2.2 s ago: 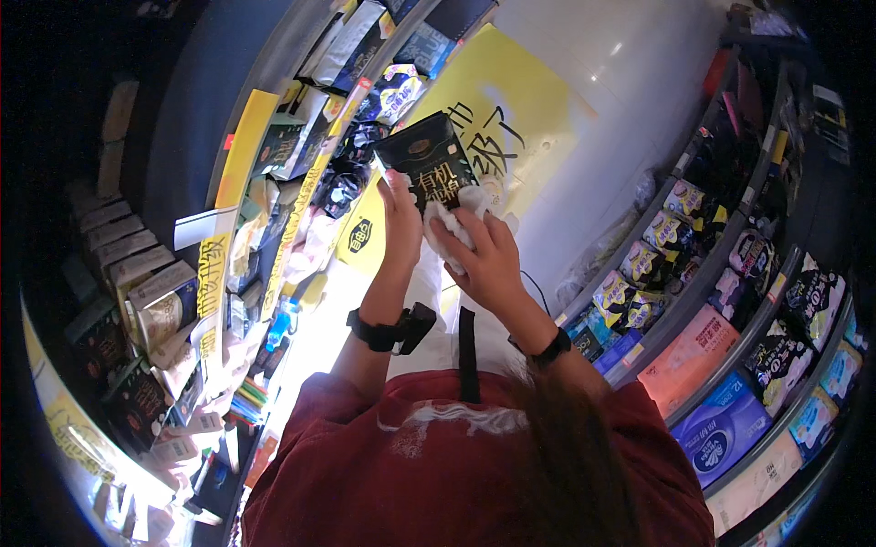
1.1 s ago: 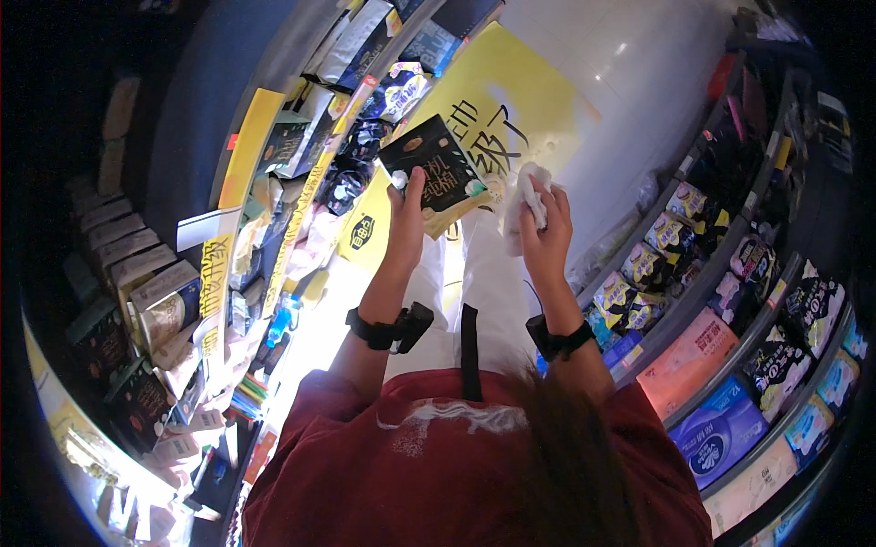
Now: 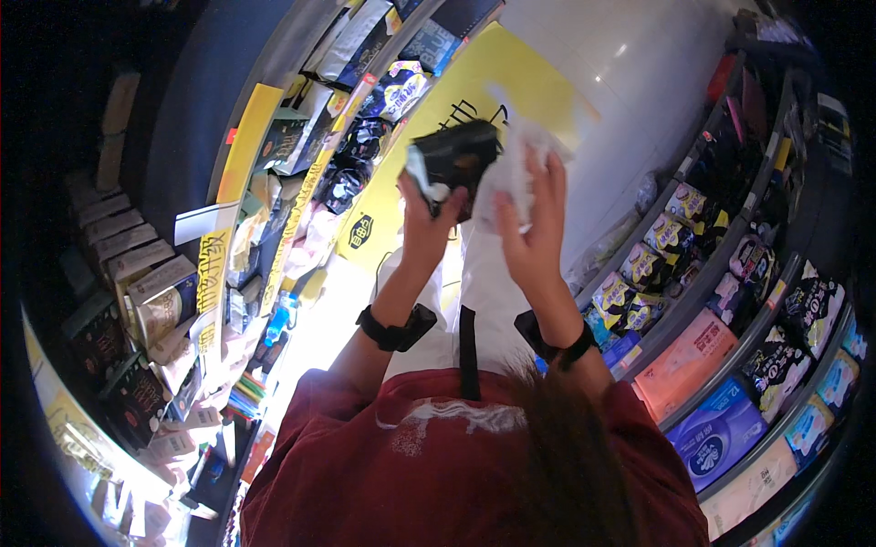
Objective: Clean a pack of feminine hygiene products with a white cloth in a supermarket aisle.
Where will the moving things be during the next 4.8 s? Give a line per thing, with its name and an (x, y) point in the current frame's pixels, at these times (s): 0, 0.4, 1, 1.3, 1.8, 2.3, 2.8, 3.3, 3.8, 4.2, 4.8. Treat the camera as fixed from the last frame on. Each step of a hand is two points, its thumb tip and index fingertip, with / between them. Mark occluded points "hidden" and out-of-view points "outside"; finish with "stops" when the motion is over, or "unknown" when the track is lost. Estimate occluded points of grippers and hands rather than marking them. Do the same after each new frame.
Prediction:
black and green sanitary pad pack: (453, 164) (465, 176) (444, 212) (458, 222) (447, 221) (441, 198) (419, 196) (438, 183) (443, 201) (452, 208) (450, 214)
white cloth: (517, 175) (514, 174) (487, 193) (521, 184) (492, 205) (494, 217) (469, 222) (468, 229) (484, 233) (521, 205) (502, 214)
left hand: (459, 191)/(407, 162) (469, 211)/(421, 167) (438, 243)/(439, 199) (442, 256)/(429, 210) (446, 242)/(425, 200) (428, 213)/(399, 180) (400, 202)/(390, 189) (457, 214)/(425, 190) (455, 230)/(451, 202) (451, 231)/(461, 213) (449, 247)/(453, 214)
right hand: (499, 196)/(522, 152) (516, 167)/(522, 142) (485, 217)/(477, 186) (515, 198)/(515, 174) (486, 231)/(485, 191) (470, 223)/(486, 177) (452, 249)/(468, 189) (461, 251)/(460, 197) (486, 255)/(475, 210) (513, 217)/(521, 174) (501, 195)/(503, 179)

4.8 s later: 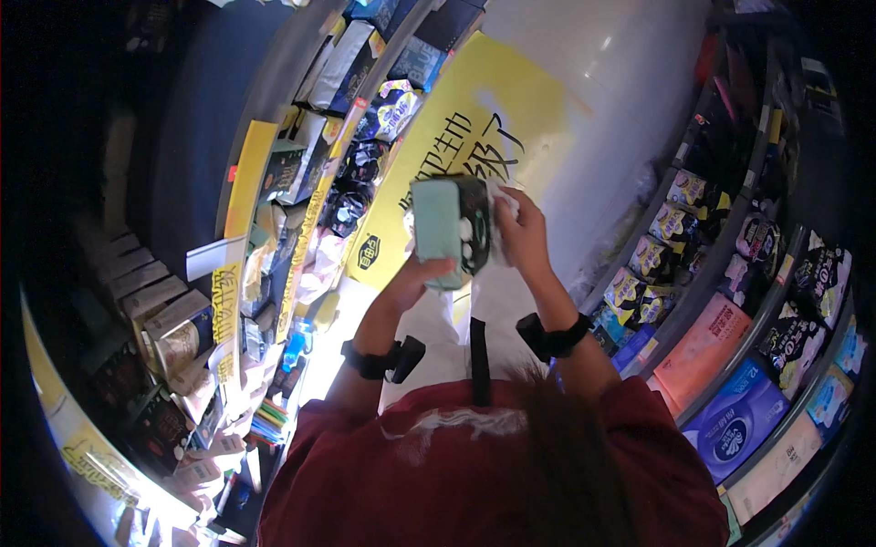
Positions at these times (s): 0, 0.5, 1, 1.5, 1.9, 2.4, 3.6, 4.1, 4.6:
black and green sanitary pad pack: (450, 230) (468, 235) (485, 196) (347, 255) (268, 328) hidden hidden hidden hidden
white cloth: (501, 224) (510, 206) (521, 220) (481, 275) (487, 273) (484, 295) (468, 285) (493, 269) (547, 249)
left hand: (452, 262)/(453, 229) (471, 283)/(448, 214) (506, 220)/(465, 181) (367, 264)/(340, 262) (279, 318)/(269, 330) (243, 299)/(229, 311) (297, 305)/(258, 314) (266, 229)/(209, 215) (160, 38)/(136, 63)
right hand: (498, 206)/(499, 190) (510, 195)/(505, 184) (522, 214)/(519, 197) (478, 273)/(474, 255) (490, 264)/(487, 248) (485, 284)/(483, 266) (473, 276)/(474, 256) (498, 264)/(500, 243) (546, 253)/(550, 236)

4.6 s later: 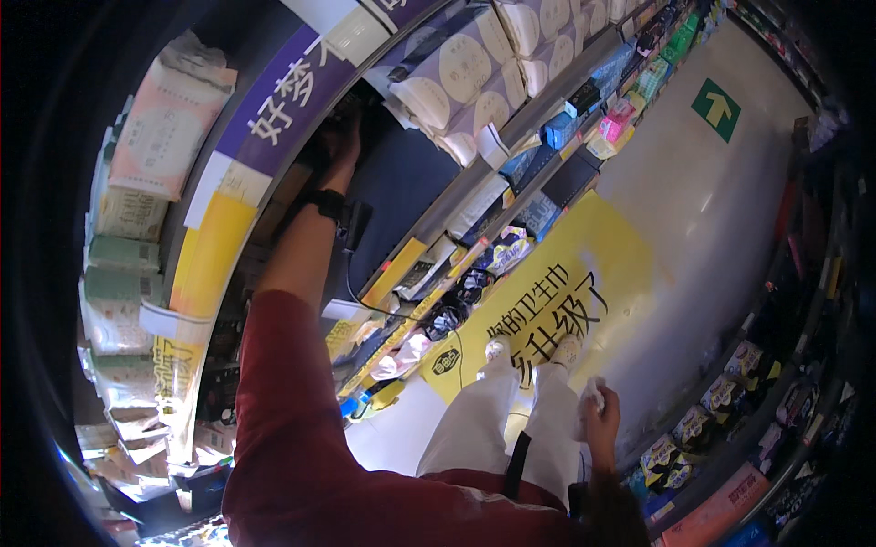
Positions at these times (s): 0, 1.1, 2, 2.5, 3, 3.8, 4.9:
white cloth: (593, 398) (561, 309) (553, 339) (569, 354) (588, 340) (574, 326) (549, 334)
black and green sanitary pad pack: hidden (449, 263) (518, 316) (520, 336) (512, 336) (524, 353) (504, 351)
left hand: (354, 117)/(327, 121) (450, 277)/(416, 260) (508, 331)/(498, 313) (525, 382)/(531, 342) (519, 373)/(523, 327) (524, 396)/(506, 326) (509, 380)/(487, 324)
right hand: (591, 401)/(599, 388) (571, 294)/(575, 272) (534, 347)/(556, 319) (550, 353)/(556, 331) (578, 339)/(588, 318) (576, 333)/(570, 304) (543, 344)/(547, 320)

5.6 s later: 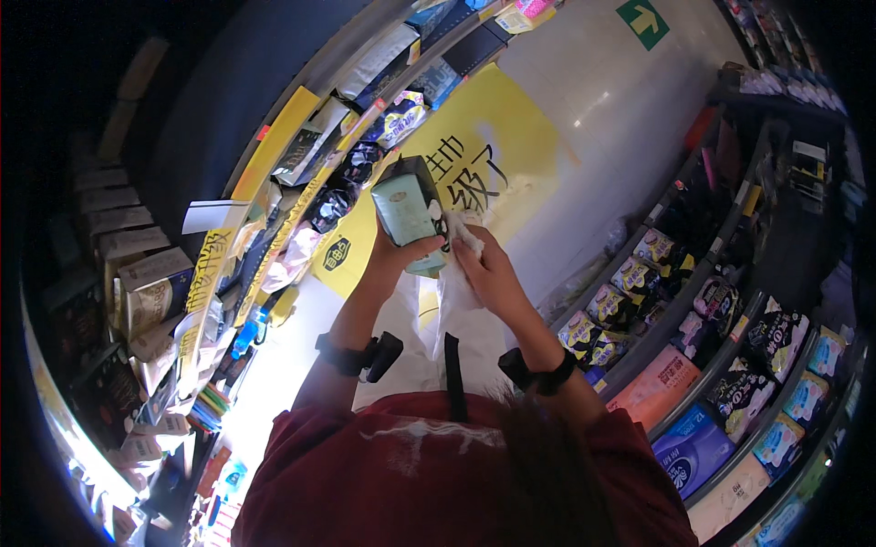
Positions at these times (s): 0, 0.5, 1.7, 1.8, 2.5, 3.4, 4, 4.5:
white cloth: (464, 253) (454, 176) (460, 251) (461, 251) (445, 241) (480, 234) (441, 255) (472, 243)
black and green sanitary pad pack: (412, 211) (434, 241) (418, 212) (418, 212) (397, 215) (402, 217) (397, 221) (405, 218)
left hand: (438, 246)/(416, 206) (458, 271)/(460, 233) (407, 214)/(441, 207) (403, 213)/(439, 205) (396, 208)/(431, 209) (395, 207)/(424, 204) (396, 218)/(429, 217) (383, 217)/(422, 212)
right hand: (455, 245)/(460, 232) (445, 207)/(458, 170) (452, 289)/(442, 251) (454, 289)/(443, 251) (437, 282)/(434, 238) (481, 253)/(482, 220) (444, 290)/(437, 247) (462, 274)/(466, 239)

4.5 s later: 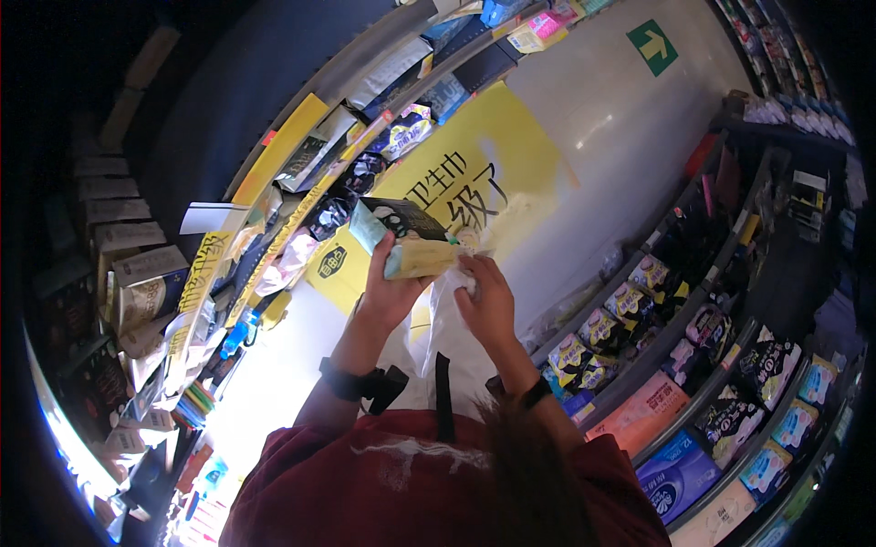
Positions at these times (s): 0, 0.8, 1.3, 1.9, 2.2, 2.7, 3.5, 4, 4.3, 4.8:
white cloth: (468, 265) (449, 278) (478, 250) (499, 247) (473, 225) (499, 260) (503, 251) (471, 269) (464, 263) (460, 266)
black and green sanitary pad pack: (404, 237) (403, 244) (401, 239) (433, 261) (433, 269) (454, 248) (420, 241) (420, 240) (421, 225) (428, 227)
left hand: (382, 233)/(421, 232) (384, 234)/(425, 230) (412, 260)/(421, 241) (451, 313)/(445, 256) (453, 322)/(447, 260) (445, 301)/(418, 225) (409, 245)/(397, 224) (402, 239)/(392, 223) (419, 237)/(385, 218) (445, 263)/(421, 221)
right hand: (457, 295)/(463, 261) (442, 303)/(433, 278) (471, 280)/(479, 237) (500, 255)/(501, 227) (469, 255)/(469, 215) (485, 257)/(496, 233) (494, 268)/(497, 242) (458, 284)/(464, 252) (452, 284)/(469, 244) (451, 294)/(462, 250)

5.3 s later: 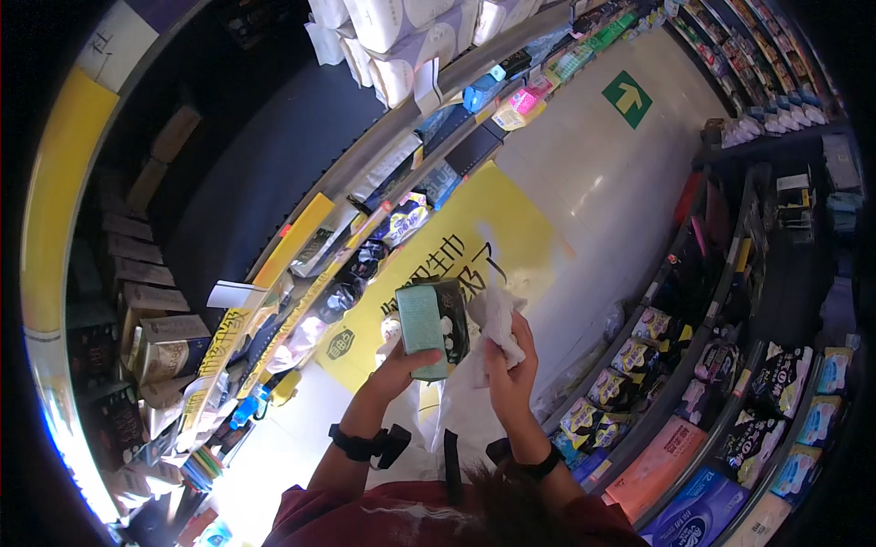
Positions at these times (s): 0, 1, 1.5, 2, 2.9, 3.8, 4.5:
white cloth: (495, 325) (480, 312) (475, 318) (480, 320) (465, 338) (468, 338) (462, 325)
black and green sanitary pad pack: (433, 325) (447, 350) (422, 325) (410, 306) (405, 310) stops
left hand: (438, 350)/(437, 320) (452, 398)/(434, 314) (436, 364)/(427, 319) (403, 317)/(420, 303) (389, 300)/(420, 298) (386, 306)/(420, 302) (396, 313)/(423, 305)
right hand: (485, 346)/(497, 311) (488, 337)/(481, 305) (465, 342)/(475, 304) (467, 346)/(478, 318) (452, 366)/(459, 335) (455, 361)/(463, 336) (447, 343)/(461, 316)

